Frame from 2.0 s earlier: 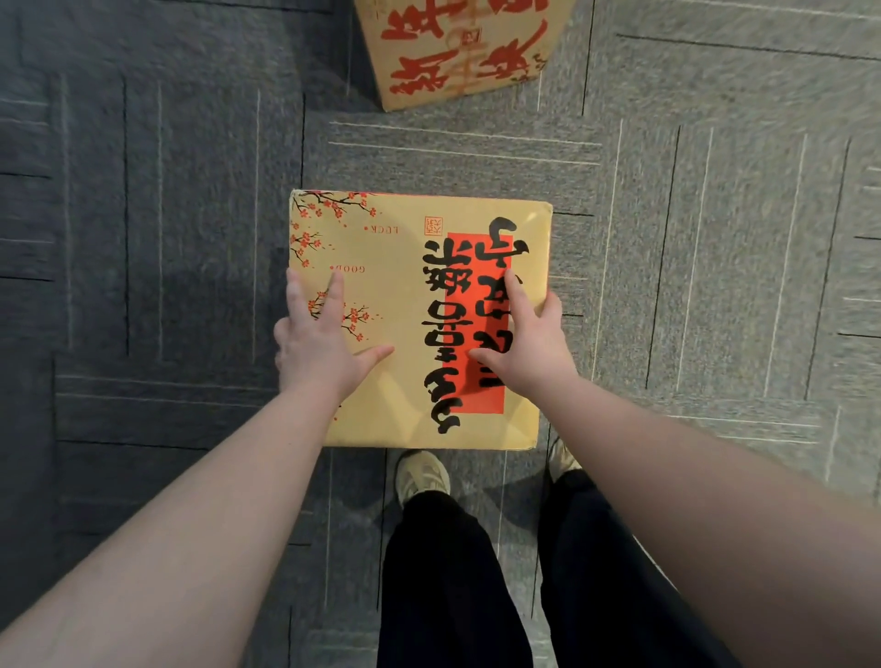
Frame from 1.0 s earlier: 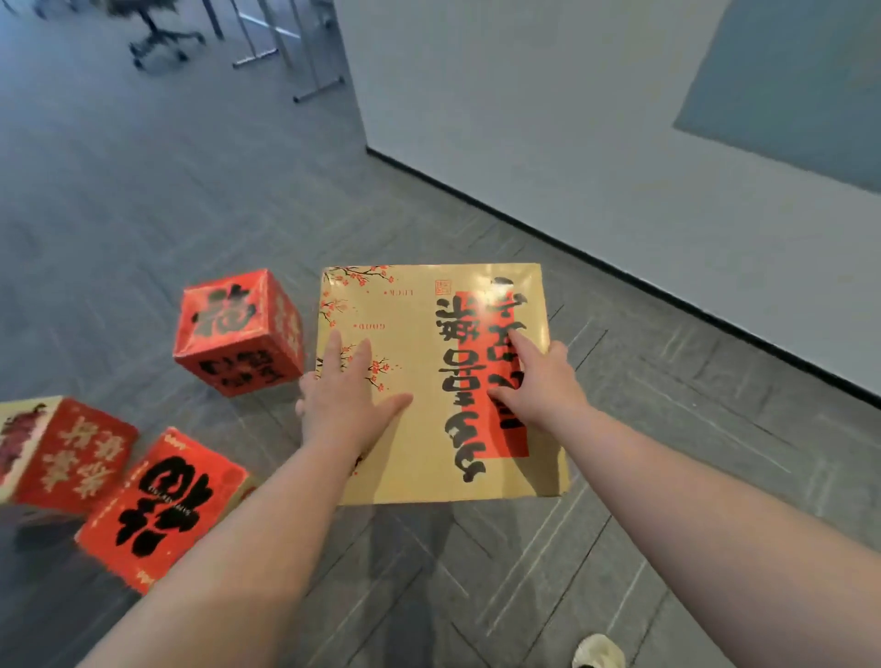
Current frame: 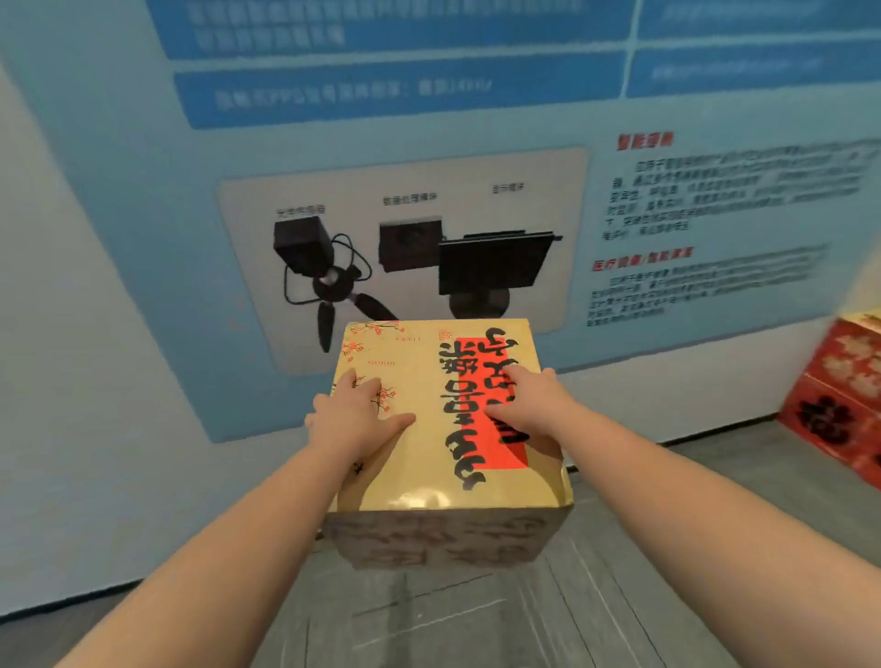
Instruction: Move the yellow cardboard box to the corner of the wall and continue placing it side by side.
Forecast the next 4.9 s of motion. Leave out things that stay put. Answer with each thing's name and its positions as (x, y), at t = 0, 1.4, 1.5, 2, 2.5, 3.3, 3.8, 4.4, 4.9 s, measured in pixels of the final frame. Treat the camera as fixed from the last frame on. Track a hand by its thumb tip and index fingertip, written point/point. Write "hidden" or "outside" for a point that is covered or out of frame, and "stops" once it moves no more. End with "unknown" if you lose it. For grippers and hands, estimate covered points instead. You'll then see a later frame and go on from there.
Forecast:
yellow cardboard box with calligraphy: (443, 430) outside outside outside outside outside outside outside outside
left hand: (415, 411)/(381, 379) outside/(880, 256) outside outside outside outside outside outside outside
right hand: (481, 404)/(500, 373) outside outside outside outside outside outside outside outside

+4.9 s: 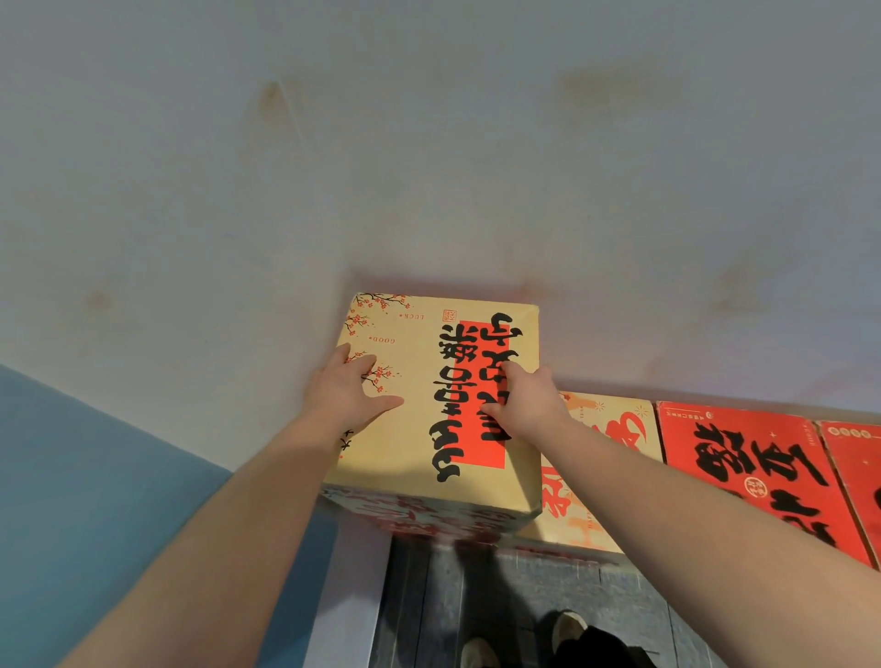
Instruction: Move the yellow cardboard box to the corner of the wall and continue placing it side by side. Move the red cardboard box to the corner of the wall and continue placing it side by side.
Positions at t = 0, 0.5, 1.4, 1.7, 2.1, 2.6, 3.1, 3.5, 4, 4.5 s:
left hand: (400, 396)/(370, 354) (394, 386)/(361, 342) (389, 379)/(362, 341) (392, 376)/(366, 347) (381, 408)/(341, 365) outside unknown
right hand: (480, 398)/(501, 366) (480, 388)/(498, 356) (472, 391)/(490, 363) (473, 392)/(496, 367) (468, 399)/(478, 363) outside/(425, 665) unknown

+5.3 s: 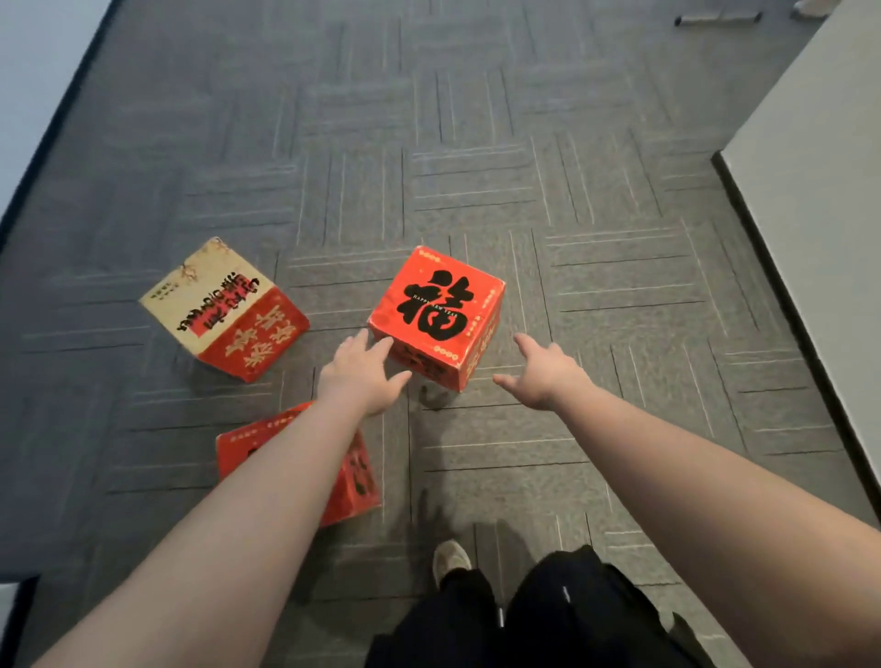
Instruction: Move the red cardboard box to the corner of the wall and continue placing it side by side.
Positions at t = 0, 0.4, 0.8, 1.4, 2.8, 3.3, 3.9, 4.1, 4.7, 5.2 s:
red cardboard box with black 福 character: (438, 315) (438, 315) (438, 315) (440, 322) outside hidden hidden hidden hidden hidden
left hand: (409, 368)/(388, 332) (419, 277)/(408, 255) (423, 291)/(417, 271) (418, 309)/(411, 277) outside unknown
right hand: (490, 373)/(515, 332) (464, 290)/(487, 267) (459, 304)/(481, 286) (447, 327)/(480, 306) outside unknown

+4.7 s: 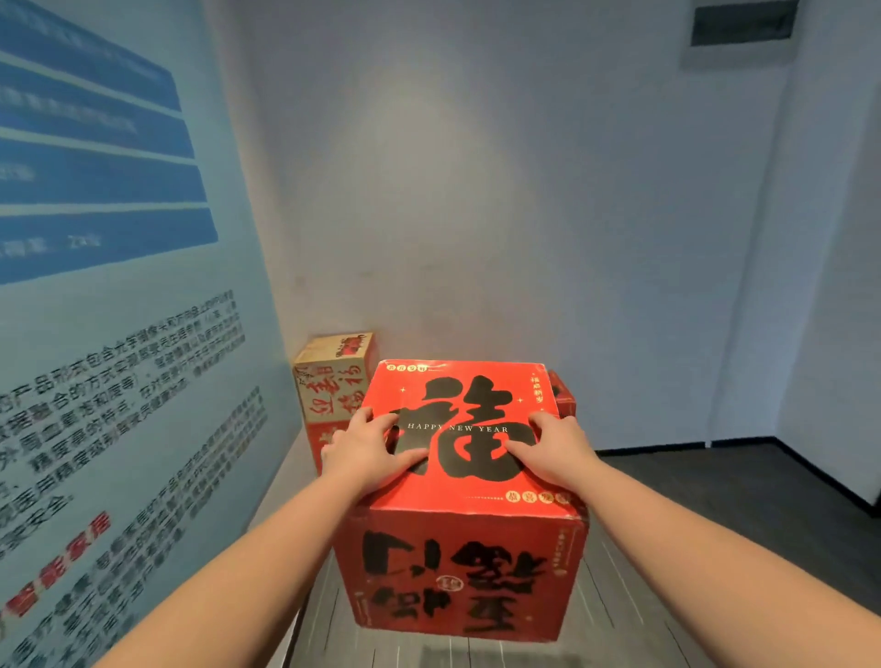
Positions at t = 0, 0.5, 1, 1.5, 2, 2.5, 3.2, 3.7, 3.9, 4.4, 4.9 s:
red cardboard box with black 福 character: (461, 482) (474, 351) (449, 311) (434, 305) (422, 319) (411, 330) (408, 331) (407, 330) stops
left hand: (431, 447)/(400, 410) (453, 345)/(434, 335) (435, 307)/(422, 302) (421, 306)/(410, 304) (410, 324)/(400, 322) (402, 342)/(392, 339) (399, 349)/(389, 344) (397, 349)/(388, 343) (396, 345)/(387, 339) stops
right hand: (498, 441)/(518, 437) (495, 340)/(506, 338) (467, 305)/(476, 306) (449, 304)/(455, 305) (436, 322)/(442, 323) (429, 338)/(436, 337) (426, 342)/(433, 340) (425, 343)/(432, 341) stops

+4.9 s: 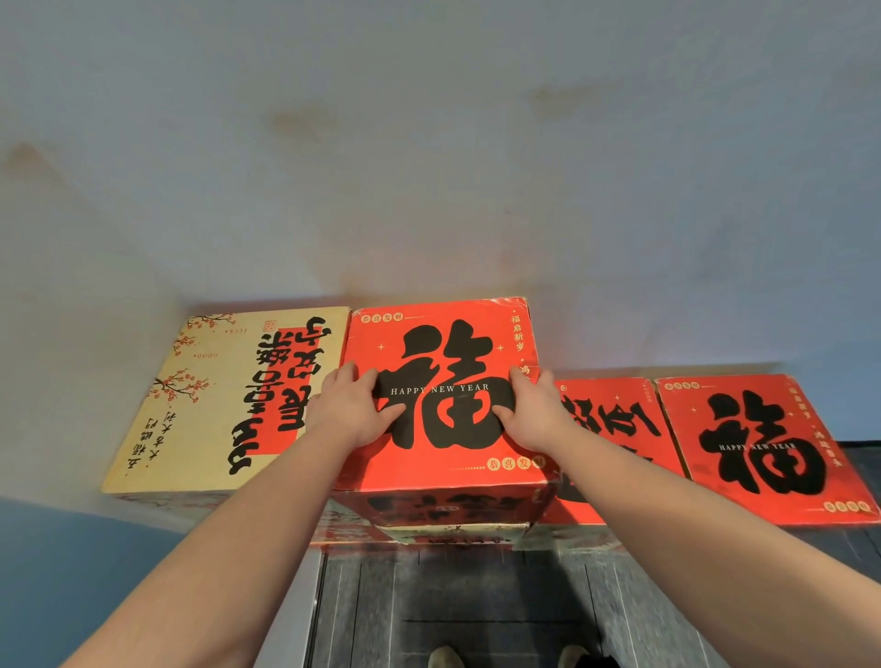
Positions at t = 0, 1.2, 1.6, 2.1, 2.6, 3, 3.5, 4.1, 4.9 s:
red cardboard box with black 福 character: (443, 405) (535, 416) hidden hidden hidden hidden hidden hidden hidden
left hand: (402, 401)/(376, 370) outside/(846, 427) outside unknown
right hand: (495, 405)/(510, 373) outside outside unknown

